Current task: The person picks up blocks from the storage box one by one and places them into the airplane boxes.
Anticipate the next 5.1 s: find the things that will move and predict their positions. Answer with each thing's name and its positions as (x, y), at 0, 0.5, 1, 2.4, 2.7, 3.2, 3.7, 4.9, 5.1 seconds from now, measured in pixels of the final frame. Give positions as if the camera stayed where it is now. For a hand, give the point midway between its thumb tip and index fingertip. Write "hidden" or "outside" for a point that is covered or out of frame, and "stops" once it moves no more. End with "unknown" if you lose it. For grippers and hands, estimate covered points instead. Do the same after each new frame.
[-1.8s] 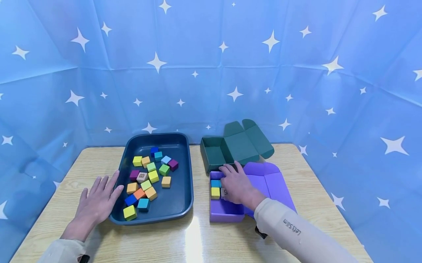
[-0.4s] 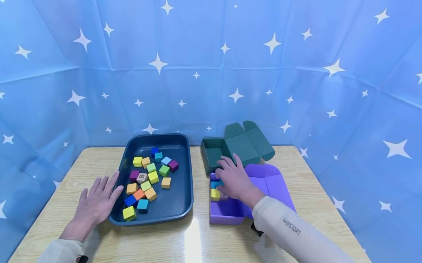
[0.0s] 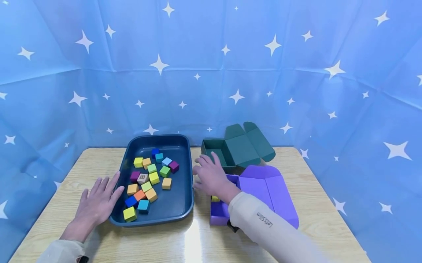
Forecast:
light orange block: (167, 183) (167, 183) (166, 183) (177, 177) (188, 173) (214, 171) (230, 182) (232, 196) (232, 196)
right hand: (199, 181) (174, 182) (171, 183) (180, 177) (191, 173) (218, 172) (234, 185) (236, 193) (236, 193)

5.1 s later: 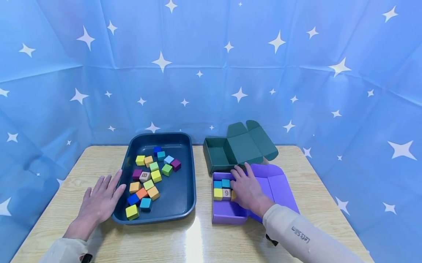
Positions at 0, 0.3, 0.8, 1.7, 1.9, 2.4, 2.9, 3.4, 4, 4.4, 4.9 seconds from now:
teal block: (145, 205) (145, 205) (145, 205) (145, 205) (145, 205) (145, 205) (144, 204) (144, 203) (147, 199) (162, 192) (200, 177)
right hand: (238, 192) (239, 192) (239, 190) (164, 195) (155, 200) (148, 203) (148, 206) (150, 205) (150, 200) (165, 193) (204, 178)

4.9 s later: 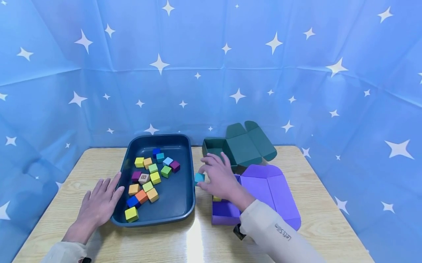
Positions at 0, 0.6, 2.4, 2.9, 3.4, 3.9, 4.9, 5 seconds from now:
teal block: (199, 178) (218, 184) (217, 203) (217, 203) hidden hidden (217, 203) (217, 203)
right hand: (203, 180) (222, 186) (222, 204) (222, 204) (212, 195) (174, 197) (135, 213) (135, 213)

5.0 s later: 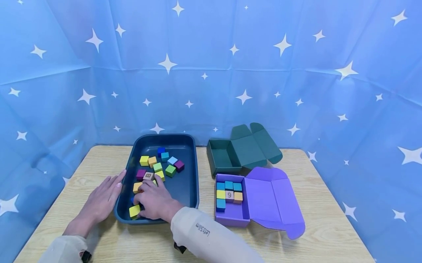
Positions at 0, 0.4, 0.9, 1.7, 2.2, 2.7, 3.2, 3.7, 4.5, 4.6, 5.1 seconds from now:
yellow block: (134, 211) (135, 212) (135, 212) (136, 212) (136, 212) (146, 205) (181, 185) (207, 177) (228, 189) (228, 192) (230, 200)
right hand: (139, 211) (139, 213) (138, 214) (141, 213) (141, 213) (149, 205) (184, 185) (211, 179) (232, 192) (233, 194) (235, 202)

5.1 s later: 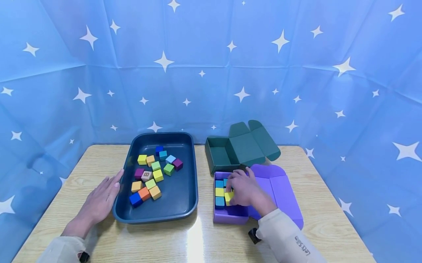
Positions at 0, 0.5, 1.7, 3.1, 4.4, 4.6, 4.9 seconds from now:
light orange block: (155, 192) (155, 192) (155, 192) (155, 192) (177, 184) (190, 179) (195, 176)
right hand: (233, 200) (233, 202) (217, 189) (159, 192) (181, 185) (193, 181) (203, 178)

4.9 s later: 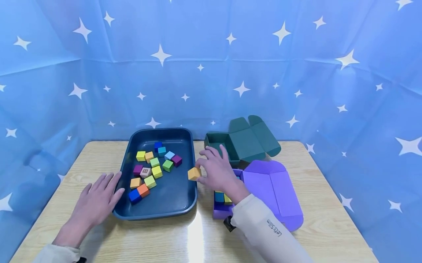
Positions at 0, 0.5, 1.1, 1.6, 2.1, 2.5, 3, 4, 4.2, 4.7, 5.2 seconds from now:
light orange block: (194, 174) (219, 171) (233, 182) (238, 195) (237, 200) stops
left hand: (128, 182) (131, 193) (131, 194) (131, 193) (131, 194) (130, 194) (130, 187) (125, 180) stops
right hand: (202, 175) (225, 172) (240, 184) (244, 197) (243, 201) (242, 198) (231, 189) (159, 187) (154, 187) (150, 187) (149, 189)

